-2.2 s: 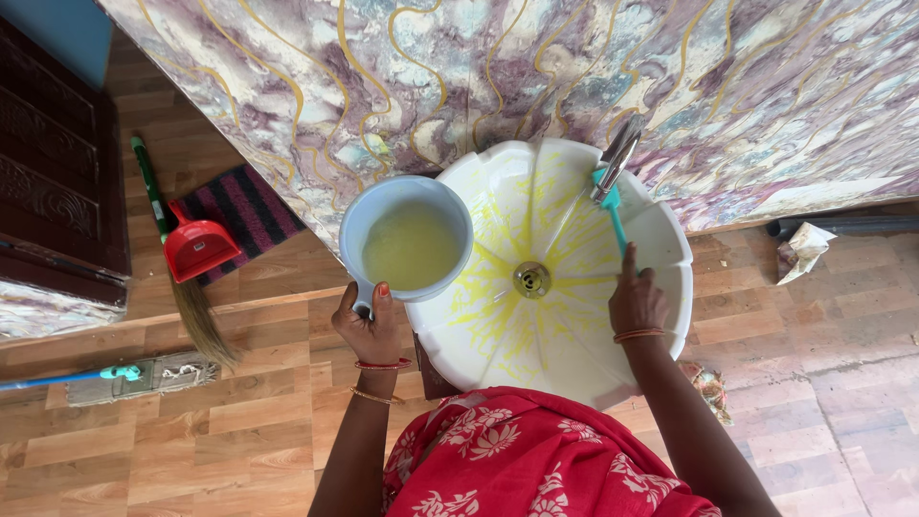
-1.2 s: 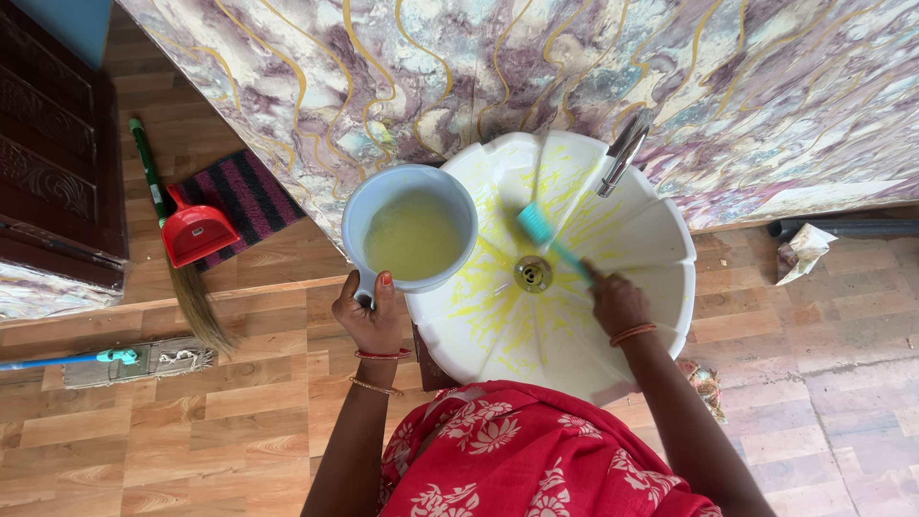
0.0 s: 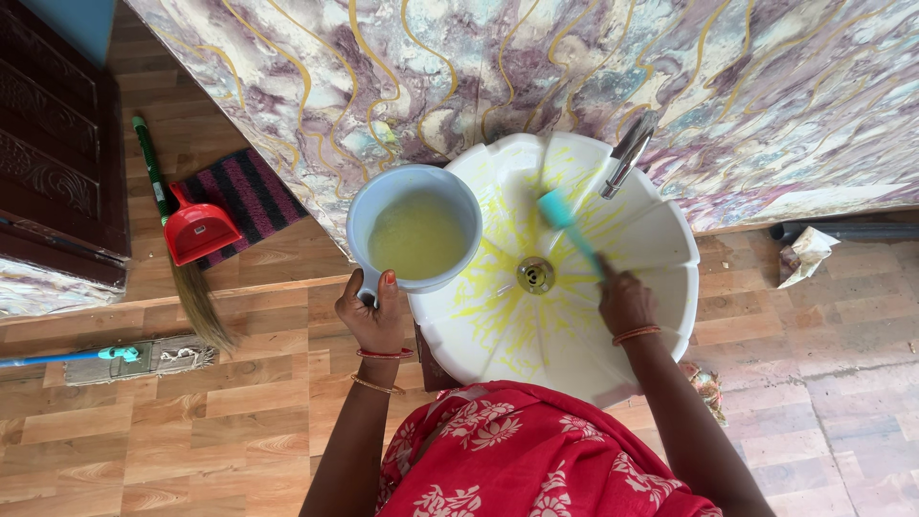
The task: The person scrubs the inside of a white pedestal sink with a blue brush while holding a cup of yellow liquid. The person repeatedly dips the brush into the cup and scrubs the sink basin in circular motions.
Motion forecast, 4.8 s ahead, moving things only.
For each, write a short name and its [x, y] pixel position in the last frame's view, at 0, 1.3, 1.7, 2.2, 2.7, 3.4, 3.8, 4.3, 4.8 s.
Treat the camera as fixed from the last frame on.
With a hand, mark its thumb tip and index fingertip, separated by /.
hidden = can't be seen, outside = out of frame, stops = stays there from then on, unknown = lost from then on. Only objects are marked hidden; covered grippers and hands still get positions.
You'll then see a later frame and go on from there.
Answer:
turquoise scrub brush: [576, 237] [611, 258] [496, 311] [504, 300] [591, 264] [553, 301] [652, 265] [571, 292] [509, 311]
right hand: [597, 287]/[600, 252] [620, 308]/[628, 278] [545, 346]/[531, 317] [541, 342]/[532, 313] [606, 312]/[608, 284] [587, 337]/[577, 309] [666, 319]/[677, 286] [598, 328]/[602, 312] [554, 345]/[549, 324]

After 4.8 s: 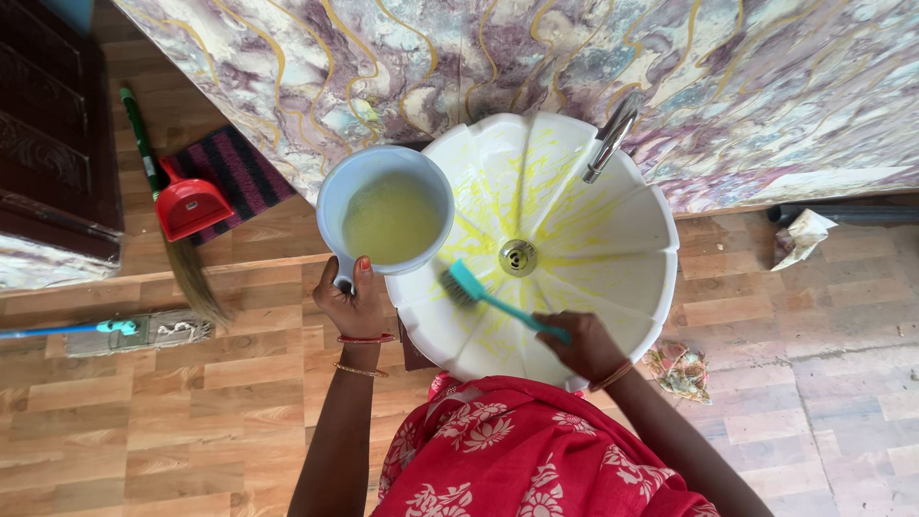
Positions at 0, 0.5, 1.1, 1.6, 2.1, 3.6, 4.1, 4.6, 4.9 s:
turquoise scrub brush: [497, 303] [485, 293] [503, 278] [486, 236] [514, 244] [519, 261] [484, 326] [547, 273] [594, 243]
right hand: [541, 338]/[536, 317] [529, 326]/[527, 305] [541, 309]/[537, 290] [518, 260]/[513, 243] [559, 264]/[549, 242] [563, 296]/[549, 265] [539, 353]/[519, 326] [575, 316]/[565, 276] [621, 291]/[604, 269]

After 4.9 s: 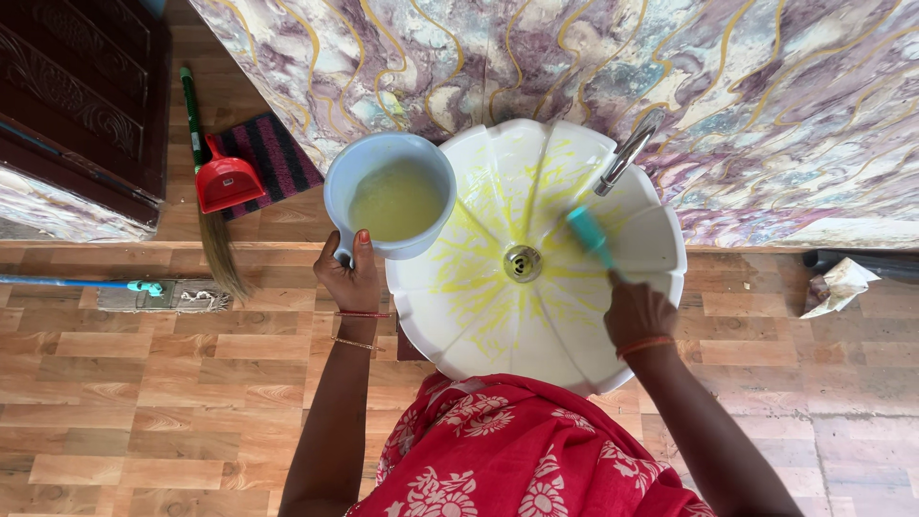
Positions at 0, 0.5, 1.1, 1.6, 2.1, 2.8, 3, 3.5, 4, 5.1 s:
turquoise scrub brush: [603, 251] [601, 242] [601, 229] [611, 234] [530, 209] [529, 186] [523, 213] [521, 210] [518, 261] [515, 299]
right hand: [624, 302]/[611, 278] [600, 275]/[605, 276] [603, 274]/[606, 251] [611, 289]/[612, 254] [549, 264]/[541, 230] [541, 236]/[540, 205] [545, 263]/[539, 233] [546, 258]/[538, 228] [553, 304]/[538, 272] [565, 322]/[536, 297]

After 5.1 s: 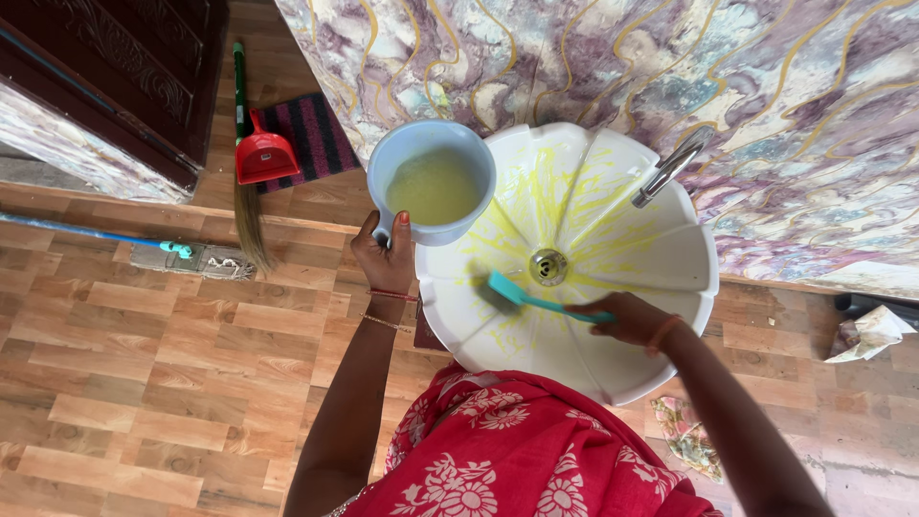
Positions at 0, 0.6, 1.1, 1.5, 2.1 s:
turquoise scrub brush: [541, 303] [544, 287] [523, 287] [512, 294] [586, 329]
left hand: [405, 211]/[403, 218] [395, 212]/[396, 215] [391, 212]/[393, 215] [387, 209]/[393, 215] [395, 209]/[401, 217]
right hand: [591, 332]/[563, 303] [598, 295]/[565, 278] [569, 281]/[542, 274] [564, 293]/[535, 281] [631, 367]/[610, 341]

